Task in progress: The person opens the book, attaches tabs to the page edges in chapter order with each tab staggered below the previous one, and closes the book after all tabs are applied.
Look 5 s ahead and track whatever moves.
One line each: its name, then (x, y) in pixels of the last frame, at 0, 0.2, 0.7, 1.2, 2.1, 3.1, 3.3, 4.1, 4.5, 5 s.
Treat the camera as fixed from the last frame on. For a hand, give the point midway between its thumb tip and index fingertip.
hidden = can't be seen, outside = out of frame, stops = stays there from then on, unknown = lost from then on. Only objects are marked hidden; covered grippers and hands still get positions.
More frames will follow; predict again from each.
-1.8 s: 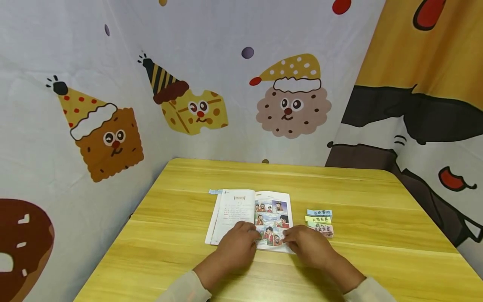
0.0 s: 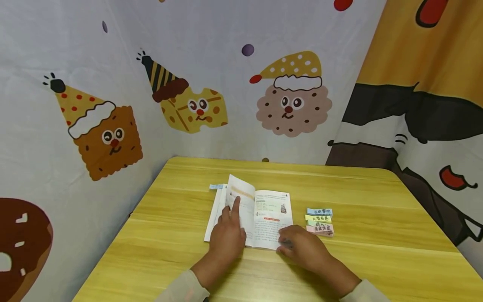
left hand: (240, 214) (242, 217) (244, 229) (259, 242) stops
right hand: (282, 249) (282, 249) (282, 249) (281, 249) (295, 228) (314, 218) (317, 217) (321, 220) stops

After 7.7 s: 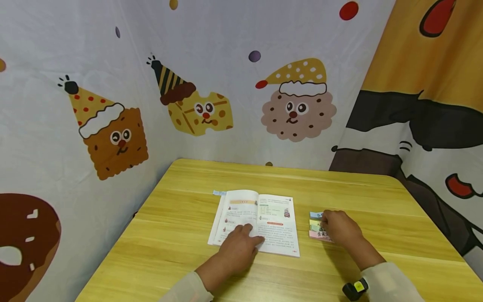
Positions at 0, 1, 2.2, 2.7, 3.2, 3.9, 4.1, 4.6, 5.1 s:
yellow sticky tab with handwriting: (315, 222) (317, 222) (318, 217) (317, 214) (310, 210) (304, 205) (301, 203) (301, 202) (297, 202)
right hand: (325, 226) (325, 220) (326, 212) (321, 211) (313, 210) (306, 205) (304, 204) (303, 203) (299, 202)

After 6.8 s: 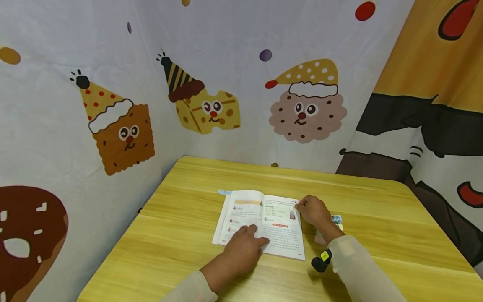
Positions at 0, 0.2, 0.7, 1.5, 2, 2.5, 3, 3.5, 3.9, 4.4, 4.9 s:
yellow sticky tab with handwriting: (299, 207) (299, 207) (299, 208) (299, 209) (303, 208) (310, 205) stops
left hand: (266, 249) (266, 249) (266, 249) (266, 249) (266, 249) (268, 250) (269, 249) (268, 248) (270, 244) (262, 234) (258, 226)
right hand: (300, 208) (300, 208) (301, 208) (297, 208) (295, 216) (300, 241) (315, 258) (298, 252) (286, 245) (285, 247) (286, 251)

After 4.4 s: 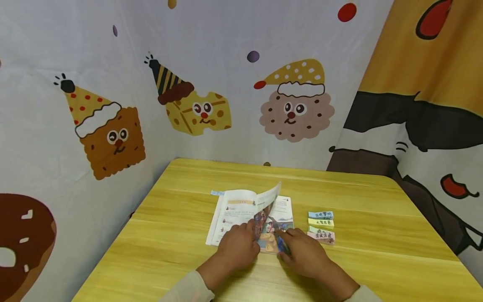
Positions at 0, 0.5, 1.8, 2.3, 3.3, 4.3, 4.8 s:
left hand: (255, 233) (250, 225) (262, 244) (265, 248) (264, 247) (252, 225) (242, 217)
right hand: (277, 245) (278, 249) (280, 249) (289, 249) (284, 237) (283, 251) (283, 252)

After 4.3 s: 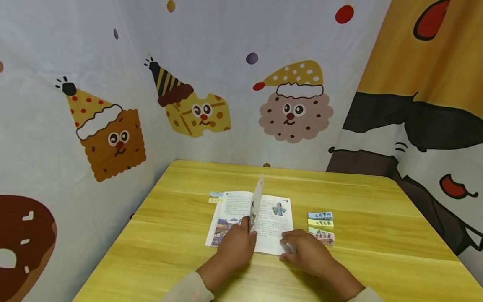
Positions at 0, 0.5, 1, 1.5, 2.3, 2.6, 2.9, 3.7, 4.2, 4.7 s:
left hand: (252, 226) (242, 218) (250, 231) (255, 242) (263, 248) (262, 246) (261, 245) (257, 233) (250, 223) (249, 222)
right hand: (283, 252) (283, 252) (283, 251) (283, 249) (290, 243) (291, 240) (292, 247) (286, 253) stops

